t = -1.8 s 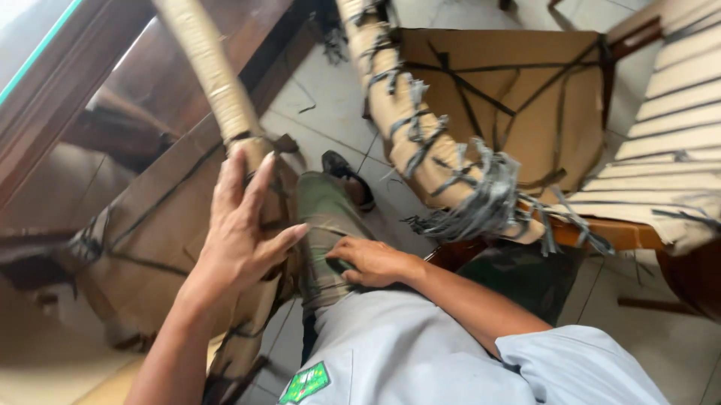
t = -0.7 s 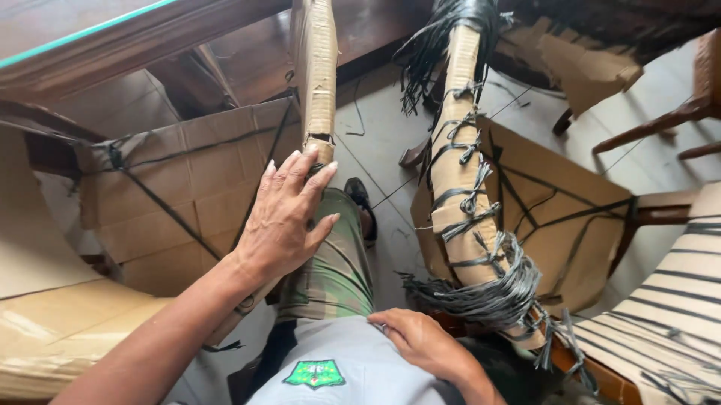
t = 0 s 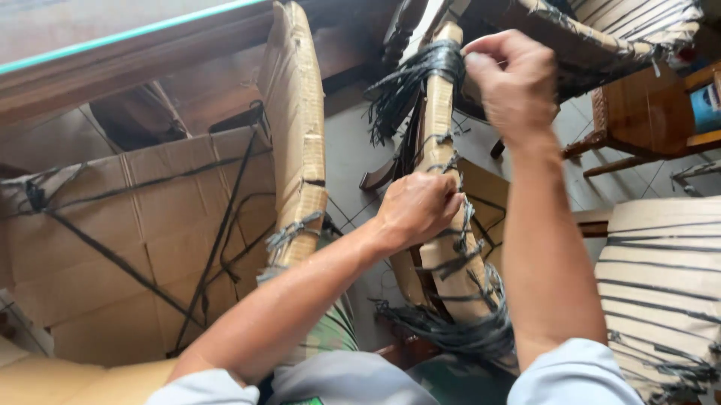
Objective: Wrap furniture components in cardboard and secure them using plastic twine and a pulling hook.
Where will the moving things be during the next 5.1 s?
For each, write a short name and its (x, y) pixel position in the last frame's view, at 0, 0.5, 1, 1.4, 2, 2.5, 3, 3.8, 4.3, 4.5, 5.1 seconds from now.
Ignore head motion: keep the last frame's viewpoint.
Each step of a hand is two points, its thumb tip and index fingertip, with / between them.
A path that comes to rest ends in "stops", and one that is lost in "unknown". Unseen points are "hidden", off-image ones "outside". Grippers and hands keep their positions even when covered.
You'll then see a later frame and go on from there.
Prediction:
black plastic twine strand: hidden (416, 73) (474, 44) (437, 79) (377, 137) (304, 143) (256, 147) (277, 125) (247, 126) (259, 128) (361, 149)
left hand: (457, 197)/(442, 201) (422, 162)/(409, 175) (419, 157)/(407, 169) (437, 127)/(432, 137) (352, 56)/(372, 94) (231, 14)/(266, 57) (24, 46)/outside (165, 97)/(188, 123) (42, 113)/(80, 133) (84, 112)/(75, 125) (363, 158)/(362, 154)
right hand: (473, 57)/(468, 52) (423, 75)/(420, 74) outside/(505, 1) (578, 6)/(599, 21) (376, 149)/(379, 148) (356, 183)/(354, 187) (357, 165)/(360, 170) (368, 142)/(361, 152) (380, 130)/(378, 133) (385, 125)/(383, 136) (369, 136)/(368, 155)

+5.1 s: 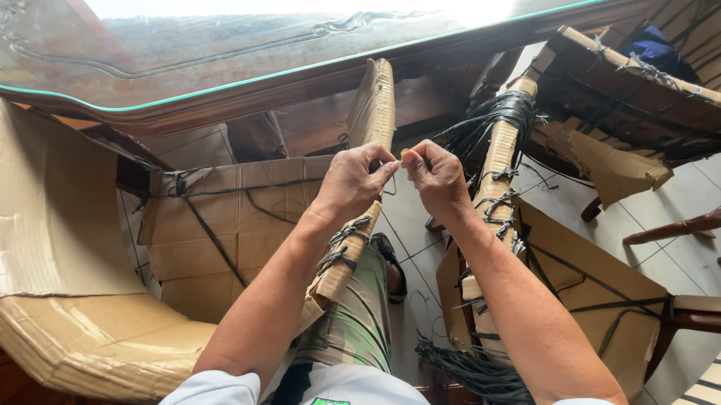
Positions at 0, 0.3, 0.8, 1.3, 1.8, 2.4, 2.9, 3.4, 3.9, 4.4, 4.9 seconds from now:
black plastic twine strand: (399, 161) (399, 161) (400, 164) (395, 142) (321, 213) (329, 230) (337, 227) (345, 223) (355, 197) (415, 201) (414, 163)
left hand: (399, 169)/(399, 165) (393, 164)/(394, 161) (390, 173)/(392, 167) (355, 151)/(355, 148) (312, 206)/(313, 204) (315, 222)/(308, 215) (335, 202)/(331, 204) (346, 209)/(342, 214) (347, 185)/(335, 193) (374, 114)/(373, 121) (361, 96)/(367, 111)
right hand: (407, 150)/(405, 168) (408, 149)/(404, 169) (413, 142)/(416, 189) (426, 143)/(420, 181) (403, 201)/(406, 207) (390, 198)/(393, 208) (375, 206)/(373, 218) (403, 209)/(393, 219) (446, 225)/(432, 228) (443, 204)/(431, 211) (463, 140)/(446, 142)

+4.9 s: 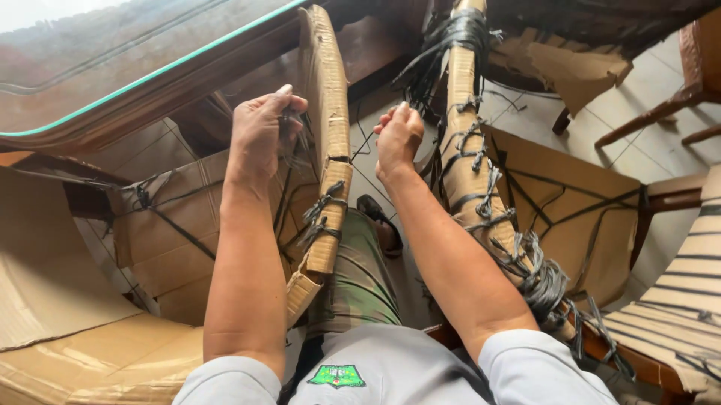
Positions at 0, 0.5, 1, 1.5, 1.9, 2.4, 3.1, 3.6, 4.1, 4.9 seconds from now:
black plastic twine strand: (363, 144) (327, 99) (325, 121) (337, 100) (352, 111) (350, 88) (352, 108) (350, 113) (345, 120) (333, 131)
left hand: (284, 89)/(296, 103) (311, 81)/(318, 94) (329, 87)/(343, 104) (287, 91)/(287, 90) (349, 125)/(348, 129) (339, 109)/(338, 112) (357, 126)/(356, 140) (342, 116)/(340, 134) (341, 117)/(340, 132) (334, 110)/(333, 130)
right hand: (408, 106)/(391, 113) (344, 93)/(334, 99) (336, 115)/(323, 114) (356, 95)/(358, 109) (367, 85)/(360, 107) (378, 78)/(371, 90) (362, 85)/(350, 94) (357, 104)/(361, 115) (352, 125)/(341, 85) (336, 136)/(339, 123)

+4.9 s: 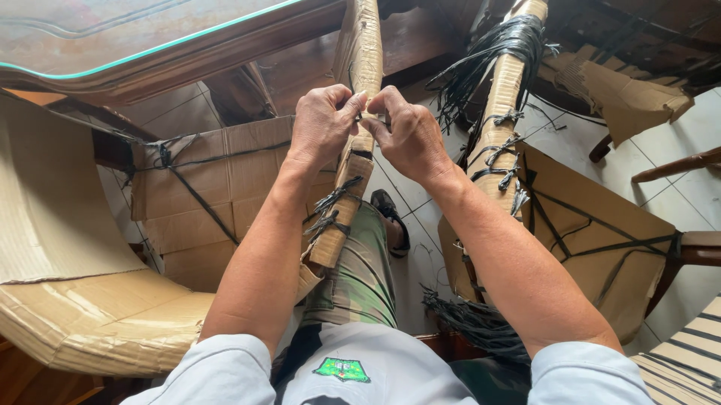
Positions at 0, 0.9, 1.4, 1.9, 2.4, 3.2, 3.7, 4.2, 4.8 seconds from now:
black plastic twine strand: (363, 117) (369, 121) (354, 127) (355, 128) (350, 130) (360, 127) (364, 126) (365, 106) (368, 108)
left hand: (368, 96)/(363, 117) (382, 115)/(362, 128) (317, 129)/(316, 137) (319, 90)/(327, 109) (274, 90)/(260, 90) (349, 104)/(355, 109) (361, 112)/(363, 115) (373, 114)/(369, 125) (370, 107)/(365, 125)
right hand: (365, 123)/(371, 110) (374, 118)/(376, 135) (392, 132)/(390, 141) (392, 137)/(391, 151) (393, 133)/(398, 146) (395, 134)/(394, 147) (397, 128)/(392, 141) (401, 76)/(385, 46) (372, 92)/(370, 97)

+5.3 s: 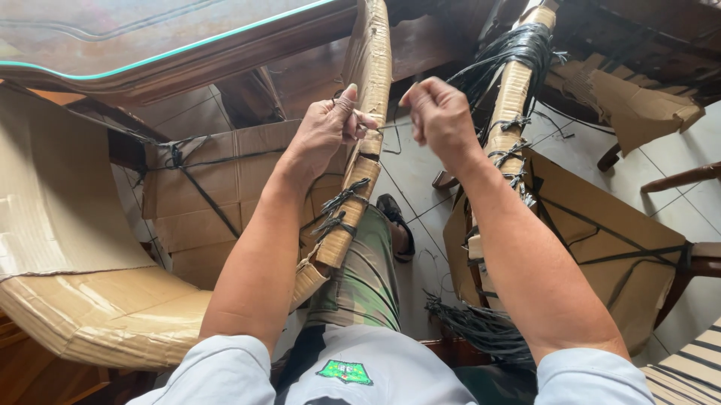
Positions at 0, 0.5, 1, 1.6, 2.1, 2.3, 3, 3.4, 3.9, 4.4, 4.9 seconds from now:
black plastic twine strand: (375, 125) (378, 130) (391, 113) (375, 109) (367, 112) (370, 117) stops
left hand: (351, 84)/(353, 130) (376, 108)/(373, 120) (391, 132)/(389, 131) (383, 120)/(384, 119) (374, 105)/(372, 107) (363, 105)/(352, 88) (365, 125)/(358, 87) (372, 122)/(370, 116) (377, 127)/(373, 121) (372, 126)/(368, 124) (373, 131)/(363, 119)
right hand: (416, 84)/(408, 103) (399, 117)/(405, 130) (413, 80)/(404, 93) (389, 108)/(375, 103) (373, 121)/(372, 118) (374, 118)/(374, 125) (377, 123)/(378, 116) (379, 117)/(374, 120) (377, 112)/(373, 115) (376, 114)/(374, 116) (382, 126)/(378, 119)

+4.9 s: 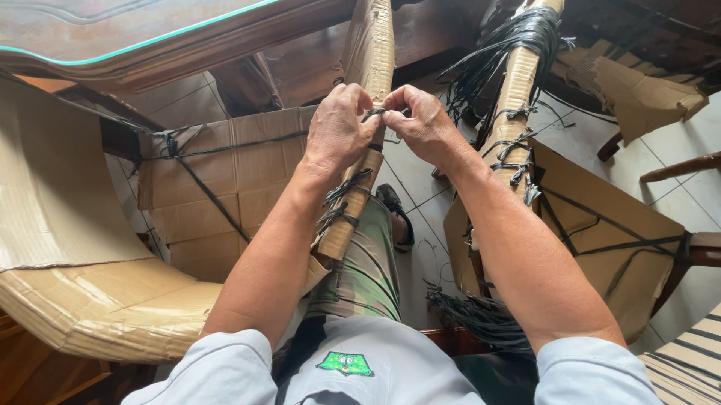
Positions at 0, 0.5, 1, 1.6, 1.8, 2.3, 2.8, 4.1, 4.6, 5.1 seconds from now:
black plastic twine strand: (375, 111) (386, 101) (379, 105) (378, 112) (380, 114) (383, 111) (371, 111) (387, 112) (399, 107) (396, 106)
left hand: (377, 123)/(368, 111) (373, 105)/(365, 88) (372, 106)/(365, 81) (357, 115)/(369, 111) (359, 100)/(365, 93) (360, 68)/(365, 67) (295, 72)/(308, 77) (372, 79)/(374, 93) (401, 115)/(396, 119) (389, 92)/(393, 109)
right hand: (387, 118)/(383, 111) (397, 112)/(399, 93) (383, 111)/(380, 109) (410, 79)/(404, 85) (442, 67)/(437, 72) (423, 85)/(415, 93) (416, 100)/(405, 106) (398, 111)/(406, 123) (410, 92)/(411, 106) (407, 115)/(413, 103)

